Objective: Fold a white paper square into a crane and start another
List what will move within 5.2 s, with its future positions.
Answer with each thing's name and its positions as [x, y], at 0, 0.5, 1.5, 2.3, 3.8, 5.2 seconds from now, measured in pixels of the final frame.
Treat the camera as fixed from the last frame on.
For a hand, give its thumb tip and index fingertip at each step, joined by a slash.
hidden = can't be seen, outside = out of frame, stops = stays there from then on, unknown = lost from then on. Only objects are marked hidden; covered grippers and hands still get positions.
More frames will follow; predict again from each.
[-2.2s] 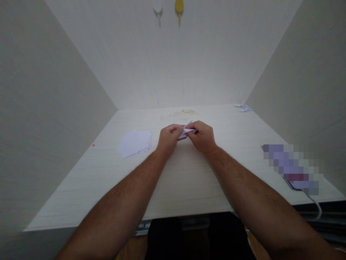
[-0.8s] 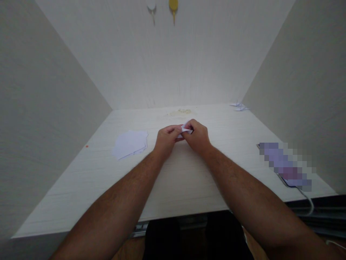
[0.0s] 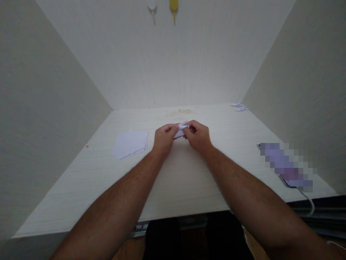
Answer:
left hand: [179, 126]/[179, 125] [181, 126]/[179, 125] [178, 125]/[176, 125] [181, 129]/[176, 127] [183, 129]/[177, 125] [186, 129]/[181, 127]

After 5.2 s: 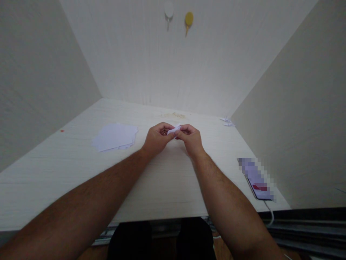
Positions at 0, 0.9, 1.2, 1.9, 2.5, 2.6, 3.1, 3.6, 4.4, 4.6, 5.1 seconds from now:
folded white origami paper: [174, 130] [174, 133] [175, 131] [174, 132] [174, 133] [174, 133] [174, 134] [175, 134] [173, 131] [173, 134] [170, 139]
left hand: [179, 133]/[174, 130] [178, 136]/[174, 131] [178, 135]/[175, 126] [179, 134]/[175, 136] [178, 135]/[173, 137] [177, 135]/[173, 137] [177, 135]/[173, 138] [179, 134]/[174, 138] [175, 132]/[172, 135] stops
right hand: [175, 131]/[178, 130] [177, 129]/[179, 131] [176, 130]/[179, 131] [175, 131]/[177, 128] [175, 130]/[179, 134] [175, 130]/[179, 134] [177, 128]/[178, 134] [179, 126]/[180, 133] [173, 132]/[177, 137] [174, 134]/[177, 137] [172, 136]/[175, 139]

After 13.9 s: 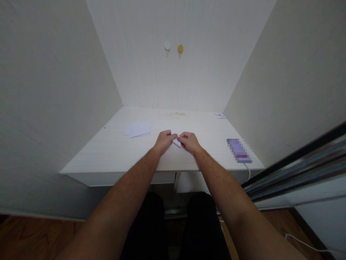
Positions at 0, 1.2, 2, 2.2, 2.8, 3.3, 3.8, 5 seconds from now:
right hand: [177, 139]/[179, 140] [177, 138]/[180, 140] [179, 137]/[181, 137] [179, 136]/[182, 137] [179, 137]/[182, 135] [180, 136]/[180, 134] [180, 135]/[178, 133] [181, 135]/[181, 136]

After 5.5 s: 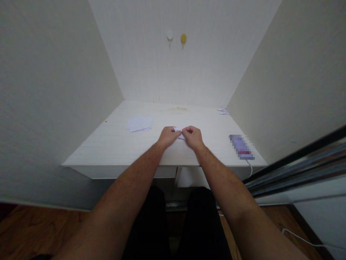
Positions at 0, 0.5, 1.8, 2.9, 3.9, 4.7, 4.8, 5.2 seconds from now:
folded white origami paper: [180, 134] [178, 133] [177, 133] [178, 133] [178, 132] [179, 122] [179, 121] [178, 119]
left hand: [182, 132]/[178, 136] [180, 131]/[178, 136] [179, 132]/[177, 135] [180, 133]/[179, 134] [178, 131]/[177, 133] [181, 123]/[180, 123] [180, 122]/[179, 122] [179, 119]/[176, 119]
right hand: [182, 130]/[182, 132] [181, 131]/[181, 132] [182, 132]/[180, 131] [182, 131]/[181, 132] [183, 132]/[179, 131] [183, 119]/[183, 119] [181, 118]/[182, 119] [179, 118]/[181, 119]

